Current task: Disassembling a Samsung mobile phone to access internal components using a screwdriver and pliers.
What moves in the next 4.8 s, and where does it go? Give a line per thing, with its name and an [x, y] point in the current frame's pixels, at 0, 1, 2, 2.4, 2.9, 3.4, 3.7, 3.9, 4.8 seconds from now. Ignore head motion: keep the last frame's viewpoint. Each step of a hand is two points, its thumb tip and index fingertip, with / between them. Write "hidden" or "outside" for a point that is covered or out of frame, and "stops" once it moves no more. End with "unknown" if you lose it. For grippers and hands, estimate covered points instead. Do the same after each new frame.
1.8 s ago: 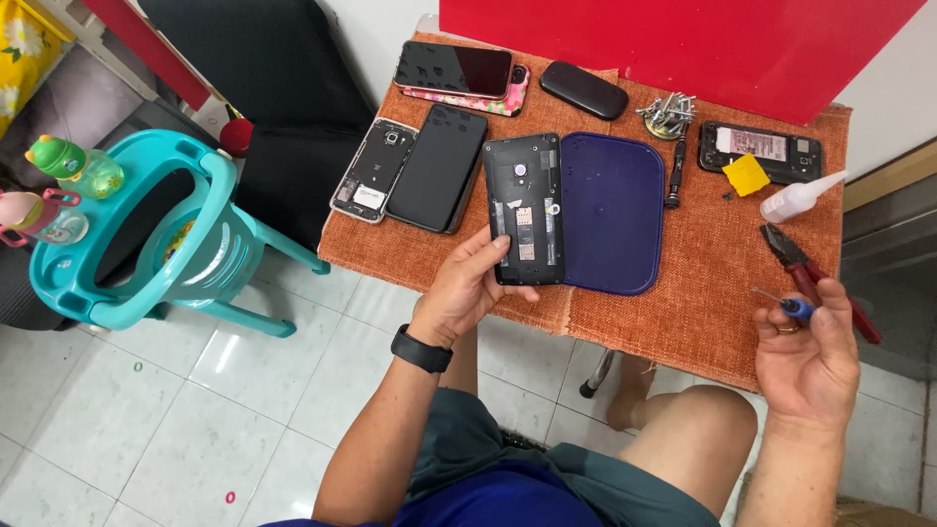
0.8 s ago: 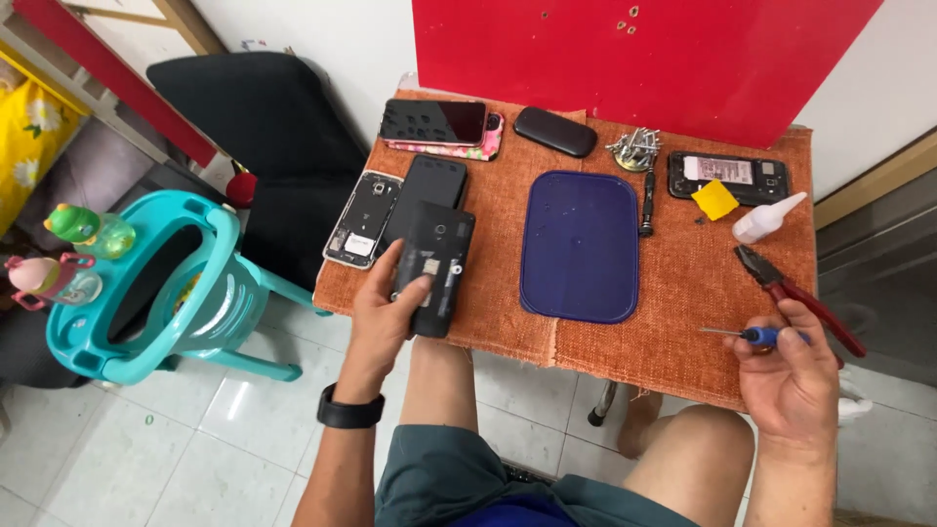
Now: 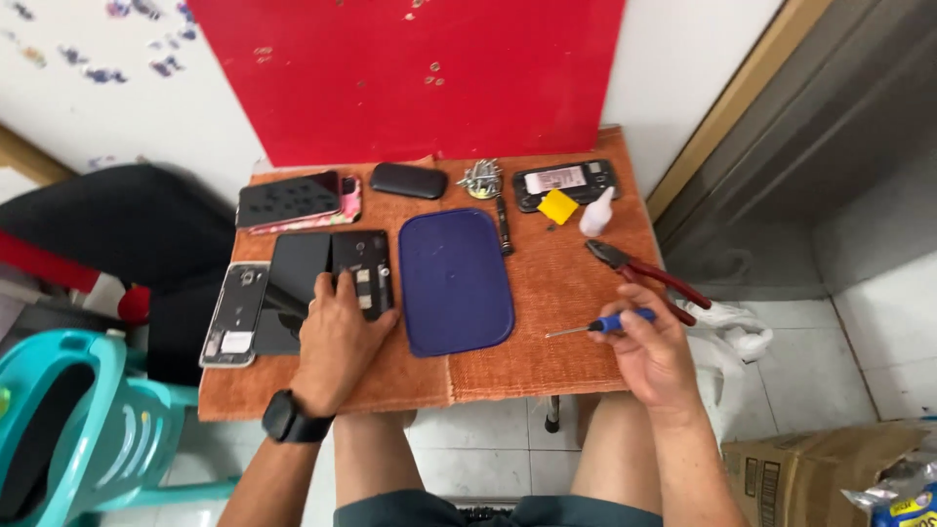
Samsung phone with white battery: [565, 183] [565, 183] [565, 183] [565, 183] [565, 183] [583, 182] [576, 177] [577, 155] [467, 292]
blue-handled screwdriver: [605, 324] [607, 337] [602, 343] [602, 344] [603, 343] [602, 343] [603, 343] [601, 346] [605, 328]
left hand: [396, 319]/[349, 279] [542, 207]/[551, 201] [540, 248]/[545, 244] [534, 240]/[533, 246] [538, 208]/[553, 214] [563, 210]/[576, 160] [575, 190]/[580, 178] [579, 160]/[569, 157] [447, 298]/[411, 245]
right hand: [625, 319]/[623, 288] [622, 329]/[614, 301] [617, 336]/[611, 308] [616, 338]/[608, 309] [619, 337]/[611, 308] [617, 338]/[610, 313] [616, 337]/[608, 314] [616, 338]/[609, 313] [625, 315]/[618, 290]

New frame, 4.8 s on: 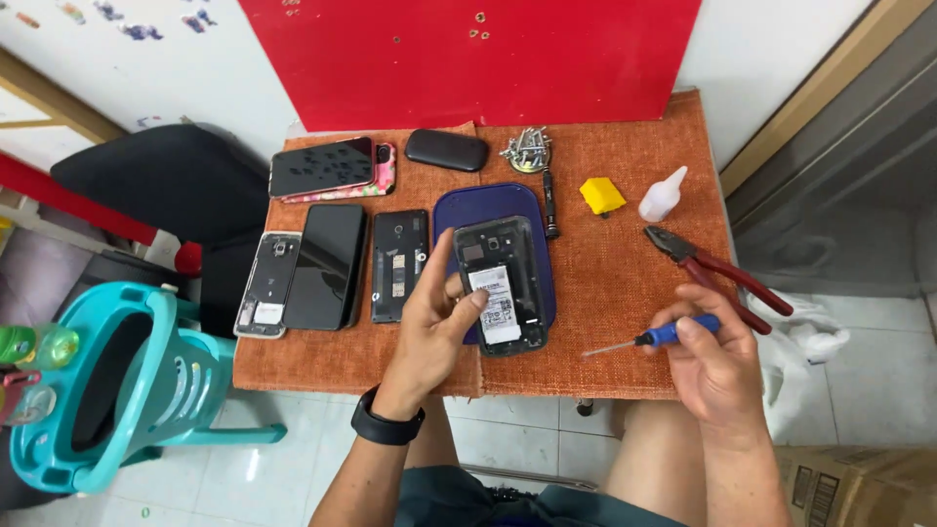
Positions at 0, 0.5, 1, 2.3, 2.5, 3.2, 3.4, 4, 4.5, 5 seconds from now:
Samsung phone with white battery: [501, 285] [509, 319] [497, 320] [507, 339] [462, 337] [496, 287] [510, 268] [508, 262] [499, 252] [499, 251]
blue-handled screwdriver: [657, 335] [674, 290] [673, 280] [681, 288] [648, 279] [628, 296] stops
left hand: [478, 293]/[442, 230] [495, 326]/[470, 270] [483, 319]/[461, 269] [486, 348]/[484, 296] [441, 343]/[424, 295] [470, 284]/[458, 236] [478, 279]/[463, 223] [474, 276]/[457, 218] [465, 266]/[452, 210] [470, 270]/[450, 209]
right hand: [682, 323]/[677, 293] [688, 303]/[734, 254] [688, 291]/[705, 280] [689, 305]/[711, 296] [647, 288]/[664, 289] [540, 337]/[544, 296] [556, 318]/[560, 285] [555, 323]/[564, 285] [542, 315]/[552, 267] [553, 313]/[535, 277]

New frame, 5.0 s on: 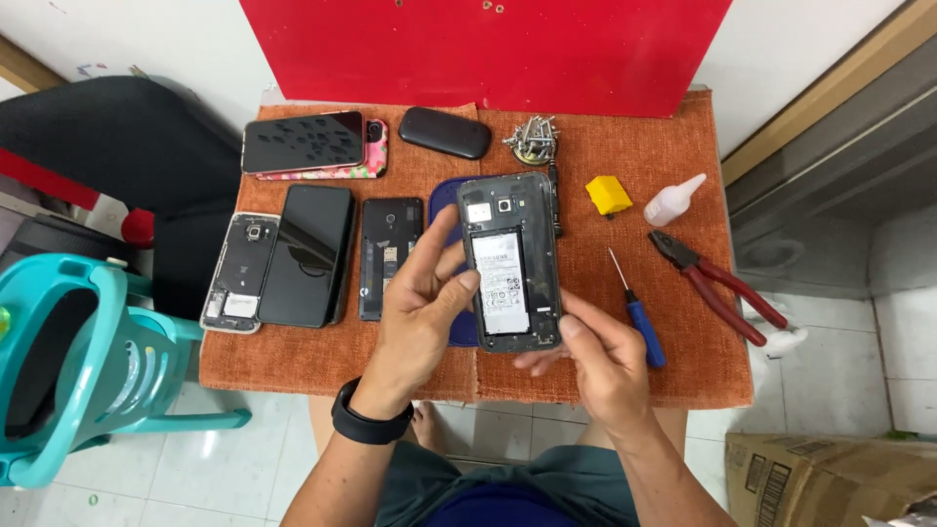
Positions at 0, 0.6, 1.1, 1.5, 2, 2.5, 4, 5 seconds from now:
Samsung phone with white battery: [511, 262] [513, 254] [528, 252] [532, 251] [536, 247] [534, 254] [508, 267] [513, 266]
black precision screwdriver: [555, 190] hidden hidden hidden hidden hidden [556, 179] [591, 239]
left hand: [474, 277]/[453, 208] [475, 276]/[453, 204] [491, 273]/[469, 198] [493, 273]/[473, 196] [497, 273]/[483, 195] [509, 298]/[511, 228] [515, 318]/[491, 269] [526, 336]/[509, 304]
right hand: [562, 329]/[543, 287] [555, 341]/[558, 281] [550, 333]/[559, 271] [533, 339]/[563, 257] [535, 331]/[559, 257] [533, 328]/[552, 265] [555, 210]/[542, 190] [569, 244]/[580, 220]

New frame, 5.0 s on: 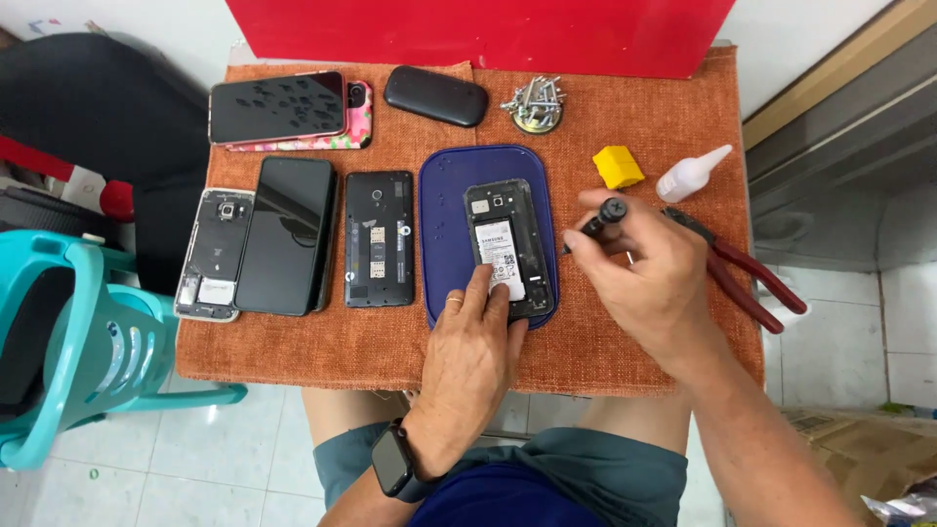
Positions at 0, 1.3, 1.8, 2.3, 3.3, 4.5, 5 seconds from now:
black precision screwdriver: [596, 224] [566, 227] [547, 233] [537, 231] [585, 265] [578, 274] [576, 273]
left hand: [522, 324]/[504, 290] [523, 336]/[521, 312] [522, 336]/[522, 312] [524, 335]/[521, 313] [526, 336]/[521, 314] [525, 337]/[520, 315] [522, 344]/[517, 318]
right hand: [571, 228]/[584, 201] [542, 227]/[574, 191] [522, 224]/[530, 215] [528, 233]/[512, 202] [550, 251]/[561, 222] [549, 254]/[540, 240] [563, 261]/[537, 238]

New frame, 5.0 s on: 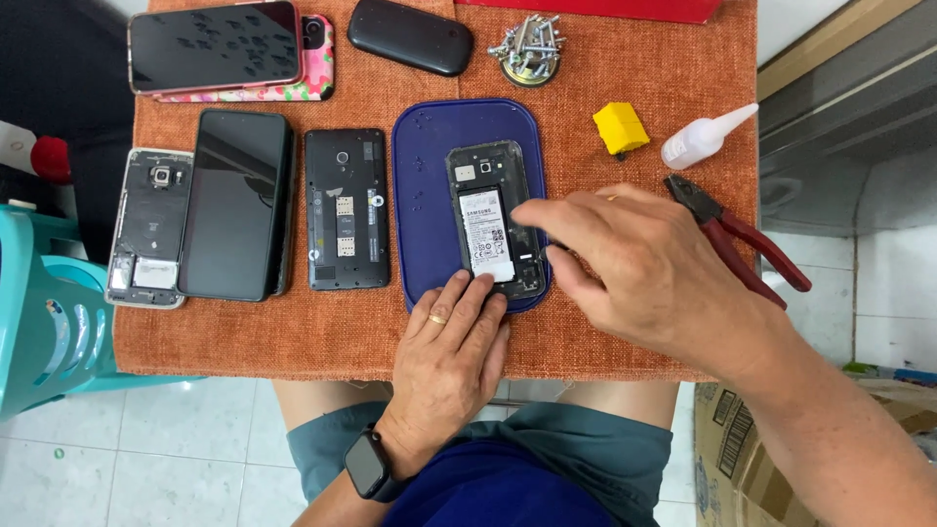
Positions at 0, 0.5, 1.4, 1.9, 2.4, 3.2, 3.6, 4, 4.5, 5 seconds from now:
black precision screwdriver: [572, 253] [569, 232] [541, 223] [594, 263] [573, 256] hidden hidden hidden [566, 253] [560, 259]
right hand: [557, 238]/[528, 213] [532, 244]/[540, 185] [526, 230]/[544, 215] [551, 247]/[543, 220] [546, 256]/[543, 227] [544, 263]/[510, 245] [553, 263]/[517, 250] [552, 274]/[515, 234] [557, 254]/[539, 219] [541, 261]/[526, 236]

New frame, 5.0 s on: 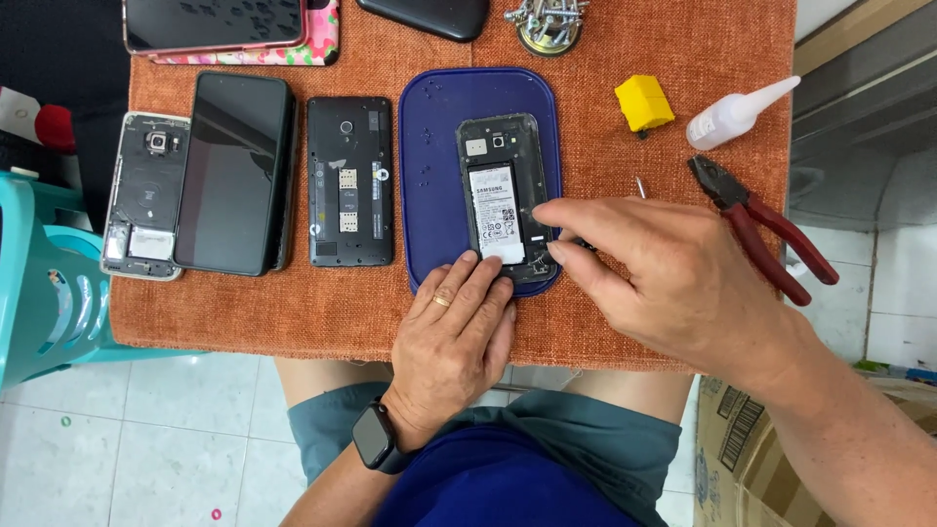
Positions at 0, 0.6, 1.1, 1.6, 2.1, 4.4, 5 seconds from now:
Samsung phone with white battery: [507, 198] [508, 192] [511, 184] [510, 174] [509, 180] [508, 200] [505, 200]
black precision screwdriver: [577, 242] [582, 240] [607, 236] [590, 225] [593, 230] [542, 237] [531, 242]
right hand: [555, 244]/[542, 216] [553, 244]/[550, 211] [563, 223]/[573, 197] [555, 220]/[564, 192] [558, 222]/[567, 197] [555, 246]/[537, 221] [531, 251]/[518, 228]

